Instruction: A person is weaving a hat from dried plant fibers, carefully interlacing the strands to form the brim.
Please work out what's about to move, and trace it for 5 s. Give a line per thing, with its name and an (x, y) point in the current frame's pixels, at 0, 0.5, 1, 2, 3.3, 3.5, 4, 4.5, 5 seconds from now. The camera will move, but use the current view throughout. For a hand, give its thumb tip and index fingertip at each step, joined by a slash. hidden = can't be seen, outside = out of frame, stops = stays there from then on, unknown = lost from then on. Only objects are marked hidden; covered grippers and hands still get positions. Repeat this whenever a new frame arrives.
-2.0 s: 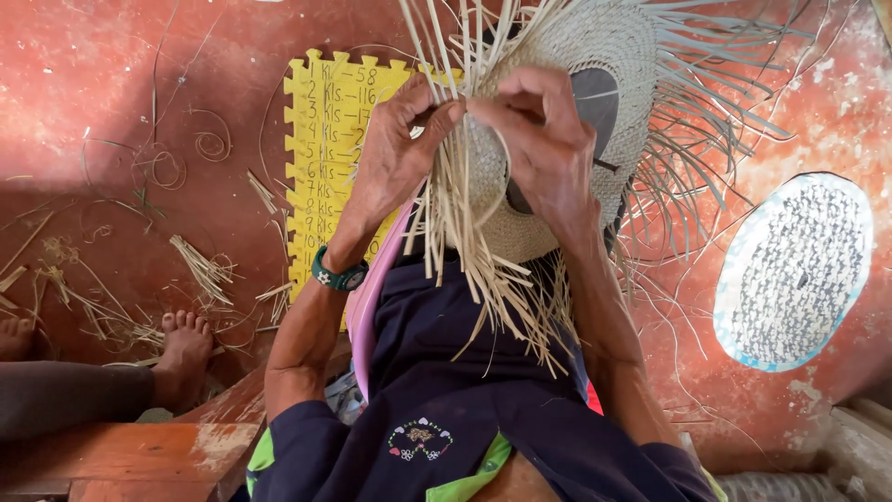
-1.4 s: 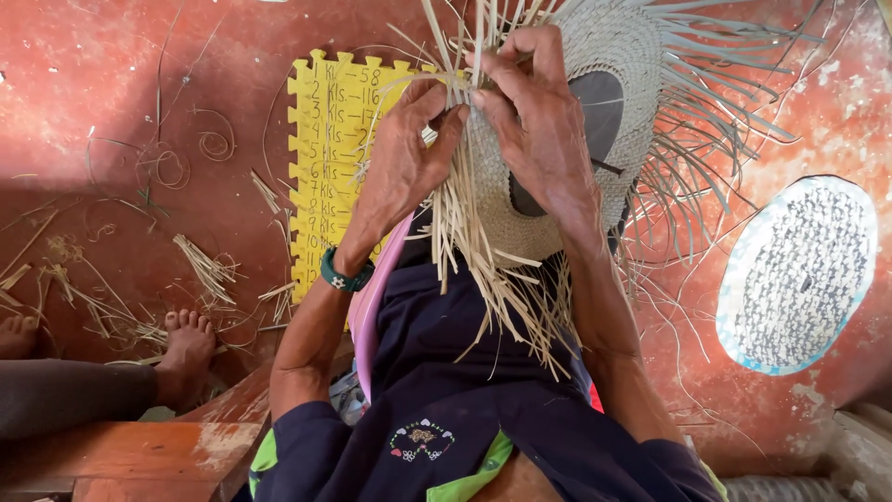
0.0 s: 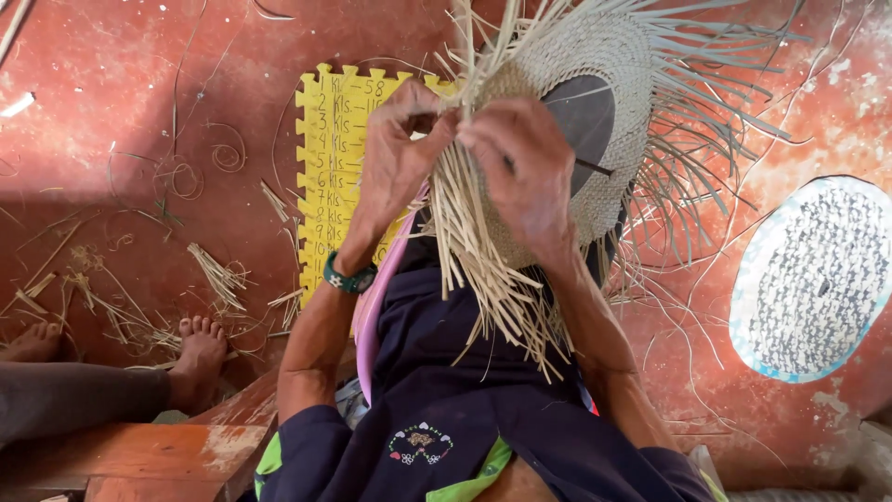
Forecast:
partly woven straw hat on a dark round form: (557, 142) (552, 141) (553, 141) (540, 140) (536, 140) (539, 141) (543, 140) (547, 143) (553, 140)
left hand: (453, 118)/(443, 124) (454, 131)/(425, 138) (433, 129)/(434, 148) (431, 129)/(435, 146) (434, 123)/(436, 121) (429, 114)/(445, 130) (432, 121)/(441, 120) (444, 120)/(445, 117) (453, 121)/(457, 122)
right hand: (453, 128)/(459, 131) (504, 122)/(496, 102) (495, 126)/(486, 102) (446, 116)/(444, 105) (437, 115)/(442, 108) (445, 130)/(442, 123) (443, 111)/(451, 108) (449, 95)/(459, 87) (469, 93)/(471, 96)

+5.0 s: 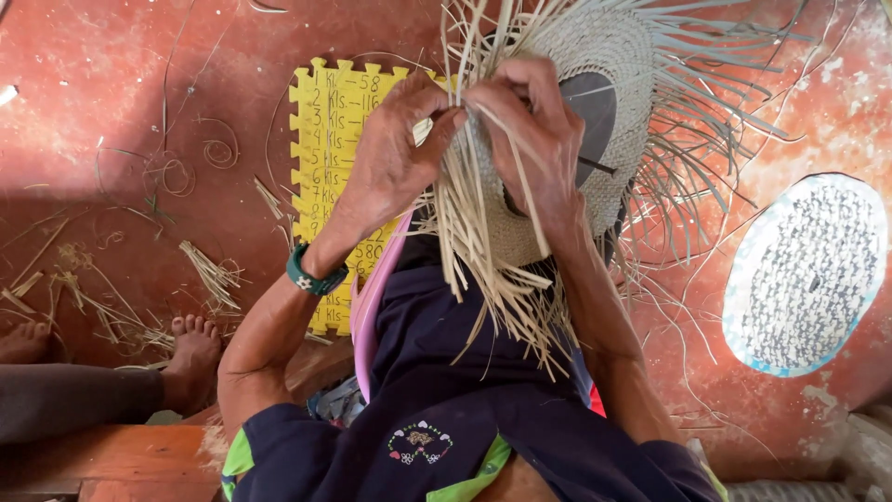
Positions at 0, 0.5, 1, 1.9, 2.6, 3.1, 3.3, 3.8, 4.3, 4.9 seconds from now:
partly woven straw hat on a dark round form: (557, 139) (557, 140) (559, 138) (547, 161) (531, 164) (537, 155) (542, 155) (518, 155) (507, 163) (512, 157)
single dried fiber strand: (592, 91) (592, 91) (592, 91) (592, 91) (549, 116) (574, 182) (526, 129) (476, 118) (422, 119) (407, 118)
left hand: (456, 118)/(459, 120) (458, 102)/(439, 136) (460, 105)/(451, 116) (434, 126)/(436, 152) (423, 132)/(389, 166) (430, 126)/(431, 138) (437, 132)/(429, 120) (386, 133)/(398, 131) (357, 129)/(374, 129) (276, 133)/(275, 162)
right hand: (474, 90)/(475, 94) (480, 118)/(474, 116) (476, 65)/(475, 59) (465, 228)/(446, 223) (553, 116)/(564, 110) (633, 185)/(622, 190) (463, 139)/(464, 144) (414, 122)/(425, 129) (413, 129)/(420, 130) (415, 119)/(426, 129)

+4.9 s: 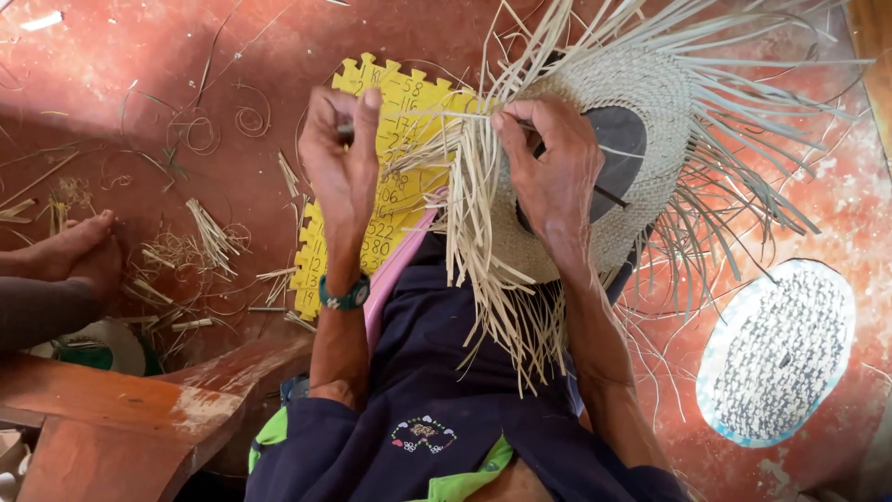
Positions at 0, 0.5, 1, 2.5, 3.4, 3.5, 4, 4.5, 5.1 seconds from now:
single dried fiber strand: (481, 116) (488, 115) (501, 113) hidden hidden hidden hidden hidden hidden
left hand: (378, 96)/(363, 124) (435, 124)/(443, 124) (483, 113)/(482, 120) (481, 120)/(490, 123) (474, 117)/(481, 131) (472, 117)/(478, 134) (474, 119)/(489, 132) (485, 117)/(487, 134) (489, 113)/(485, 132)
right hand: (500, 114)/(507, 126) (500, 111)/(505, 123) (508, 110)/(515, 119) (497, 118)/(493, 115) (484, 103)/(491, 104) (485, 110)/(489, 110) (494, 87)/(495, 76) (499, 113)/(506, 108) (509, 118)/(507, 111)

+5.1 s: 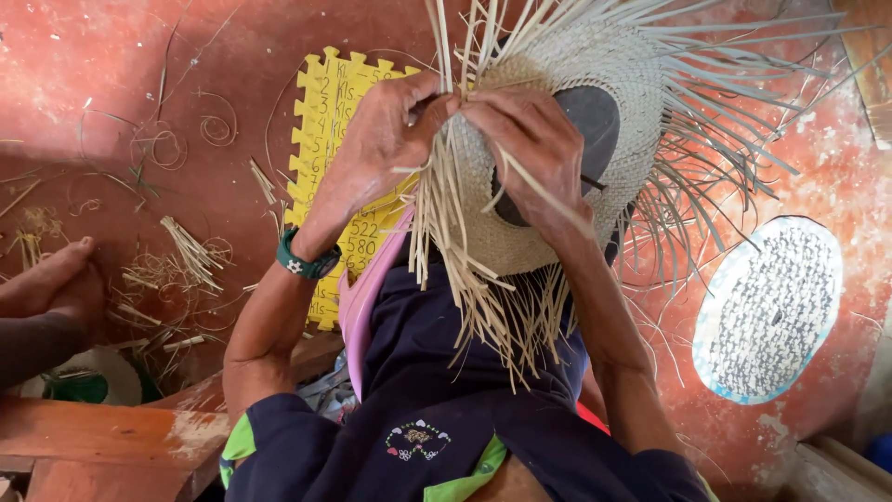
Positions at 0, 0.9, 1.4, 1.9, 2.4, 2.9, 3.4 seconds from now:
left hand: (450, 109)/(448, 129) (446, 105)/(465, 100) (463, 97)/(453, 122) (486, 95)/(455, 114) (487, 92)/(465, 103) (481, 88)/(436, 115) (481, 94)/(442, 126)
right hand: (470, 113)/(466, 107) (472, 94)/(473, 65) (482, 109)/(472, 103) (491, 84)/(501, 81) (481, 96)/(498, 97) (470, 136)/(491, 139) (484, 194)/(478, 193)

